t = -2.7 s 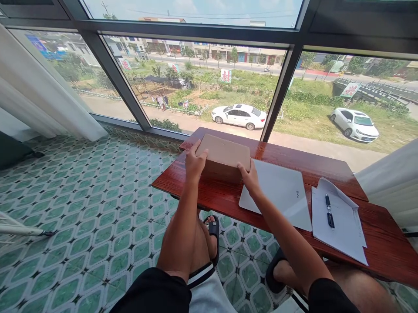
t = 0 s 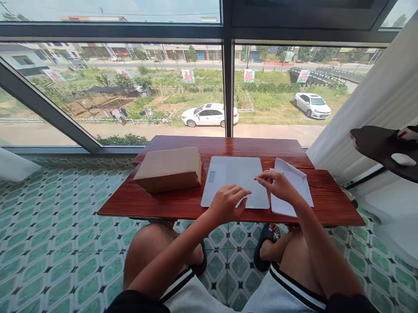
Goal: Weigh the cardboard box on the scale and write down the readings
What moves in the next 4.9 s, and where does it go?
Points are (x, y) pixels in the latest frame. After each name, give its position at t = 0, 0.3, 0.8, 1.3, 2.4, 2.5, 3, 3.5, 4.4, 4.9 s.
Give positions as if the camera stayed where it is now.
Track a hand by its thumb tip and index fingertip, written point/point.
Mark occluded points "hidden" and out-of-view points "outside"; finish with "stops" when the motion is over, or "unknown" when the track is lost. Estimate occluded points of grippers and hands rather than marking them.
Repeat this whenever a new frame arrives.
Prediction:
black pen: (285, 186) (285, 186) (285, 186) (285, 187) (314, 174) (313, 175) (316, 176) (314, 175) stops
left hand: (246, 199)/(251, 195) (253, 211)/(263, 205) (276, 224)/(289, 220) (313, 228)/(313, 233) (303, 202)/(307, 202) (303, 203)/(307, 203) (305, 206)/(306, 204) stops
right hand: (258, 180)/(255, 181) (291, 173)/(286, 169) (296, 177)/(288, 174) (280, 182)/(283, 179) (311, 165)/(301, 170) (306, 167)/(297, 170) (293, 172)/(300, 179) (295, 172)/(298, 180) stops

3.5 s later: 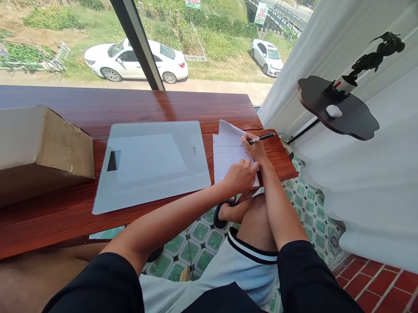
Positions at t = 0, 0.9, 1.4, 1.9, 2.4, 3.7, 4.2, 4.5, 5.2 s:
brown cardboard box: (42, 154) (42, 154) (42, 154) (42, 154) (42, 154) (42, 154) (42, 154) (42, 154) (17, 156)
black pen: (261, 138) (260, 137) (261, 136) (230, 134) (229, 135) (229, 143) (233, 143) (240, 142) (240, 142)
left hand: (252, 173)/(253, 170) (252, 173)/(253, 170) (252, 174)/(253, 170) (251, 174)/(251, 171) (253, 177)/(248, 174) outside outside outside outside
right hand: (242, 137)/(246, 145) (244, 137)/(248, 145) (244, 137)/(249, 145) (243, 134)/(242, 128) (243, 140)/(242, 135) (233, 137)/(233, 134) (238, 134)/(235, 133) (197, 135)/(194, 131) (51, 146)/(94, 131)

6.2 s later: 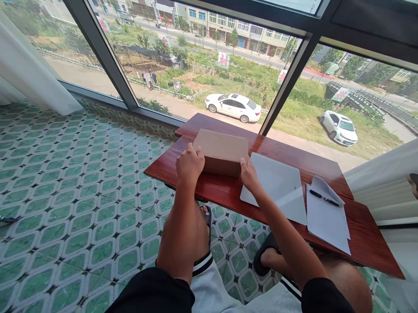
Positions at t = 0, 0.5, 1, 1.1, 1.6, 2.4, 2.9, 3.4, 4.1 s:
brown cardboard box: (220, 152) (220, 152) (225, 148) (228, 147) (245, 150) (290, 165) (294, 172) (293, 174) (291, 177)
left hand: (198, 149)/(193, 146) (198, 149)/(193, 147) (202, 146)/(194, 139) (204, 146)/(196, 138) (221, 149)/(215, 142) (258, 164)/(260, 156) (262, 168)/(264, 162) (262, 169)/(264, 163) (258, 168)/(262, 167)
right hand: (242, 158)/(241, 150) (242, 158)/(240, 150) (242, 163)/(246, 150) (245, 163)/(249, 150) (266, 168)/(266, 156) (321, 183)/(311, 171) (329, 189)/(313, 181) (328, 190)/(312, 187) (327, 191)/(318, 181)

